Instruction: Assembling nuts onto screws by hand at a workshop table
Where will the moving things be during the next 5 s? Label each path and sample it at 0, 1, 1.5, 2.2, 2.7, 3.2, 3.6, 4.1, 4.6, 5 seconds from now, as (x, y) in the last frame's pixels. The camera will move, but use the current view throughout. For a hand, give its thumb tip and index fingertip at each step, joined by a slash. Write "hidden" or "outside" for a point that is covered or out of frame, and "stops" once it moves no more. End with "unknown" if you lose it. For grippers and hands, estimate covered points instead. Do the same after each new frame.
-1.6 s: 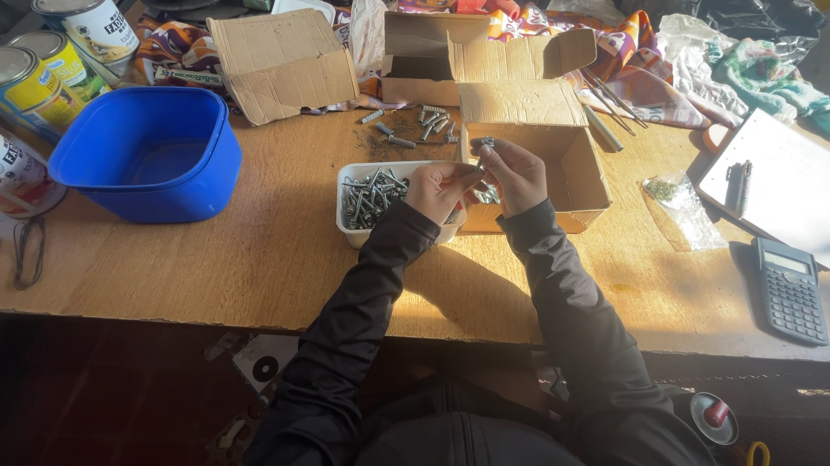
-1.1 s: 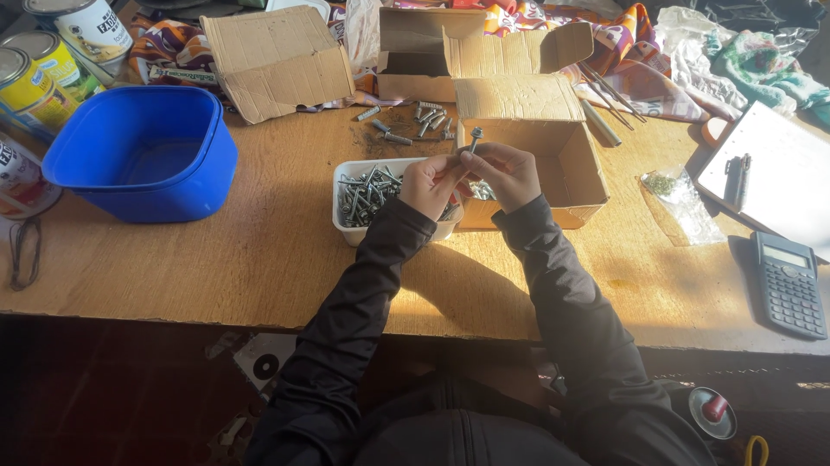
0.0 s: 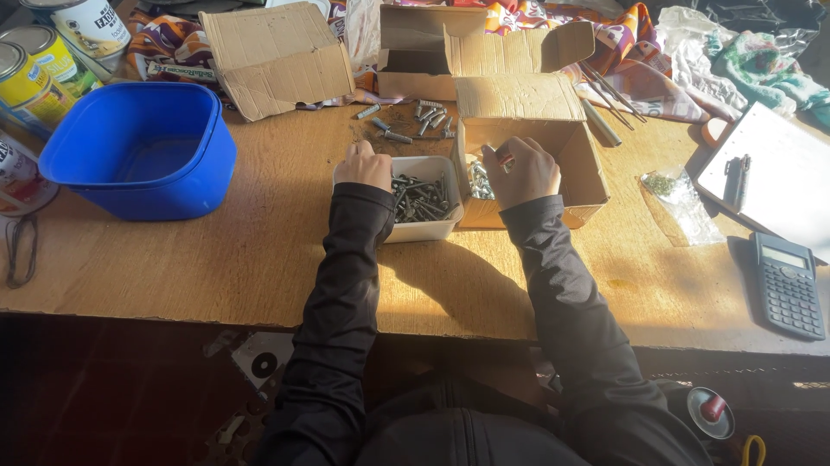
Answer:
silver hex-head screw: hidden hidden hidden hidden hidden hidden (452, 148) (476, 135) (478, 147) (485, 148)
left hand: (380, 180)/(383, 179) (473, 162)/(469, 151) (478, 167)/(478, 158) (421, 171)/(420, 167) (422, 191)/(421, 193) (436, 186)/(433, 184) (460, 154)/(448, 140) (480, 169)/(479, 161) (474, 166)/(470, 167) (485, 171)/(485, 172)
right hand: (485, 148)/(500, 164) (470, 143)/(472, 143) (478, 139)/(480, 138) (483, 163)/(494, 164) (470, 164)/(485, 167) (463, 163)/(479, 167) (450, 166)/(457, 163) (466, 149)/(461, 145) (478, 145)/(481, 136) (479, 141)/(476, 135)

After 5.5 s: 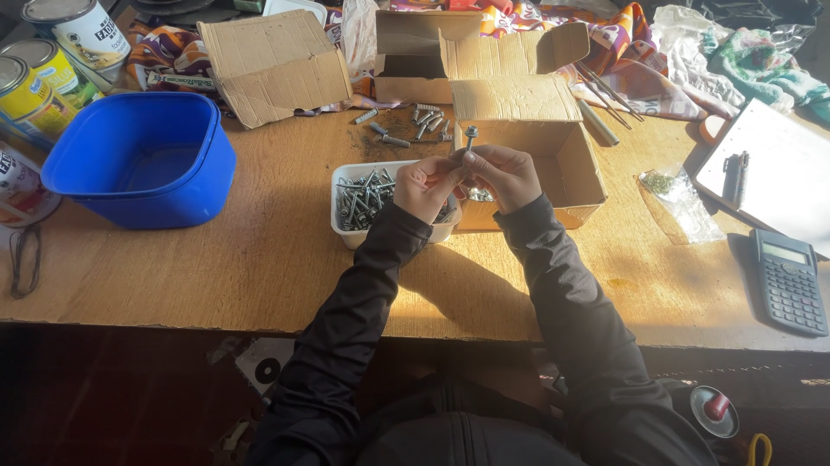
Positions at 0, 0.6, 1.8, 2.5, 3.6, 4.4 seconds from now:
silver hex-head screw: hidden hidden hidden (439, 146) (472, 148) (471, 148)
left hand: (472, 168)/(471, 168) (425, 188)/(420, 190) (433, 182)/(423, 180) (449, 152)/(436, 138) (472, 178)/(466, 172) (481, 169)/(479, 173)
right hand: (460, 155)/(456, 153) (479, 157)/(496, 141) (458, 166)/(466, 161) (442, 169)/(446, 162) (465, 146)/(471, 143) (468, 144)/(468, 142)

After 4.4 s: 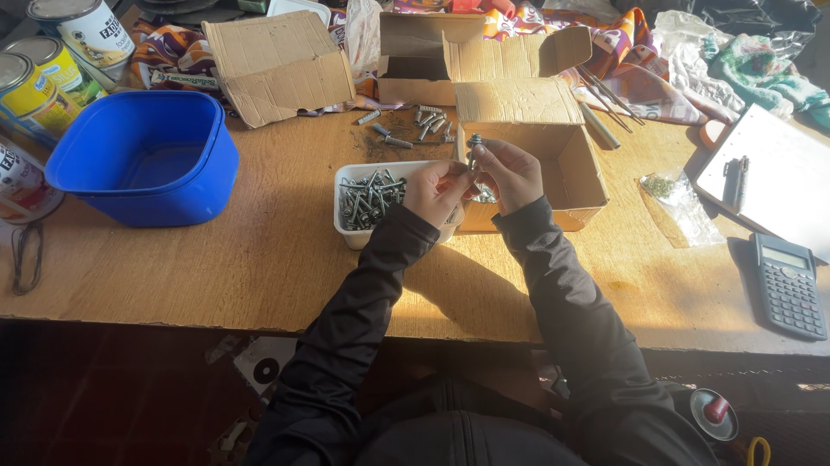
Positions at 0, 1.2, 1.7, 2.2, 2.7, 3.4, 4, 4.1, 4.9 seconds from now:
silver hex-head screw: hidden hidden hidden hidden (456, 153) (469, 154) stops
left hand: (483, 173)/(481, 176) (469, 177)/(463, 171) (409, 194)/(411, 189) (421, 179)/(428, 157) (461, 165)/(446, 133) (475, 175)/(481, 169) (478, 177)/(484, 171) (478, 176)/(484, 171) (476, 174)/(477, 166)
right hand: (470, 148)/(470, 146) (469, 153)/(466, 151) (474, 157)/(488, 158) (473, 167)/(476, 159) (454, 166)/(458, 157) (467, 150)/(460, 148) (473, 153)/(463, 143) (474, 153)/(463, 143) (466, 156)/(466, 152)

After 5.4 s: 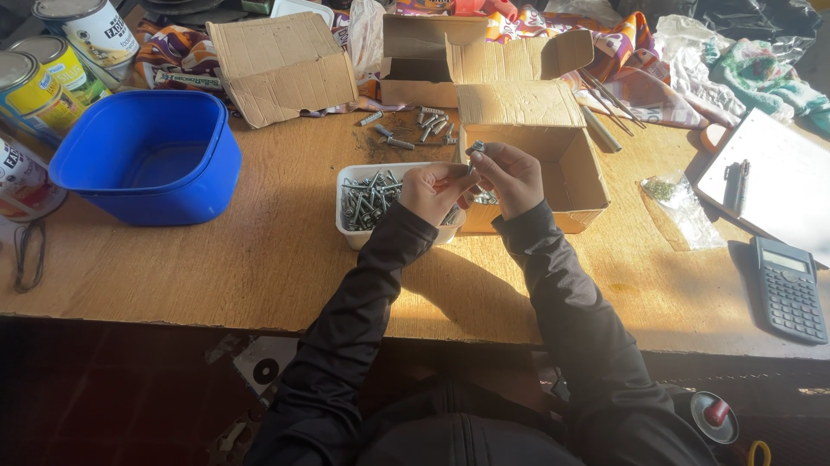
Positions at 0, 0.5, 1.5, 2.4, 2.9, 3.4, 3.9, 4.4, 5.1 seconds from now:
silver hex-head screw: hidden hidden hidden hidden (436, 148) (473, 155) (475, 155) (496, 165) hidden
left hand: (482, 178)/(483, 170) (482, 176)/(481, 168) (405, 194)/(406, 193) (419, 191)/(418, 193) (432, 167)/(425, 167) (477, 173)/(476, 172) (474, 177)/(472, 170) (453, 208)/(453, 202) (443, 154)/(430, 155)
right hand: (468, 155)/(468, 155) (464, 160)/(465, 159) (484, 160)/(492, 162) (481, 161)/(487, 163) (475, 160)/(481, 162) (470, 155)/(468, 156) (471, 155)/(470, 158) (493, 168)/(496, 160) (464, 169)/(469, 166)

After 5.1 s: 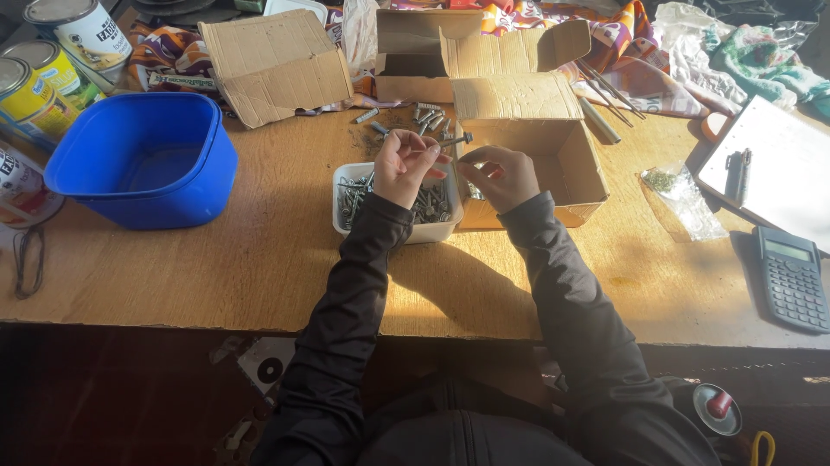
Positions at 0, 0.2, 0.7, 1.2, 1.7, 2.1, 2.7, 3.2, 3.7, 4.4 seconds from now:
silver hex-head screw: (454, 141) (470, 150) (480, 143) (486, 148) hidden hidden hidden hidden hidden hidden
left hand: (439, 147)/(426, 149) (451, 156)/(435, 150) (477, 176)/(472, 167) (453, 169)/(451, 161) (430, 200)/(436, 195) (433, 202)/(430, 205) (432, 204)/(430, 193) (431, 186)/(430, 172) (436, 181)/(434, 175) (460, 160)/(456, 148)
right hand: (461, 162)/(465, 159) (462, 157)/(463, 152) (478, 141)/(475, 141) (478, 151)/(488, 151) (480, 160)/(494, 165) (480, 158)/(491, 163) (478, 157)/(487, 162) (470, 161)/(481, 165) (465, 163)/(476, 166) (462, 159)/(462, 153)

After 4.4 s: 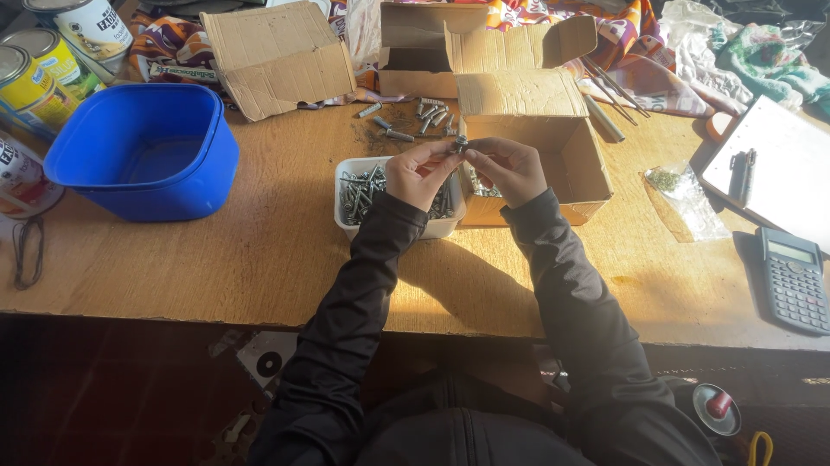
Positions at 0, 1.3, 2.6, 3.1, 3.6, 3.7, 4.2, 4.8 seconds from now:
left hand: (463, 156)/(459, 143) (450, 194)/(448, 177) (473, 167)/(466, 157) (465, 165)/(461, 157) (423, 190)/(424, 190) (423, 192)/(424, 194) (439, 182)/(440, 178) (448, 147)/(441, 142)
right hand: (465, 155)/(465, 149) (498, 143)/(503, 130) (470, 153)/(467, 149) (473, 150)/(471, 152) (481, 151)/(493, 153) (481, 151)/(492, 153) (478, 153)/(488, 153) (459, 158)/(460, 150)

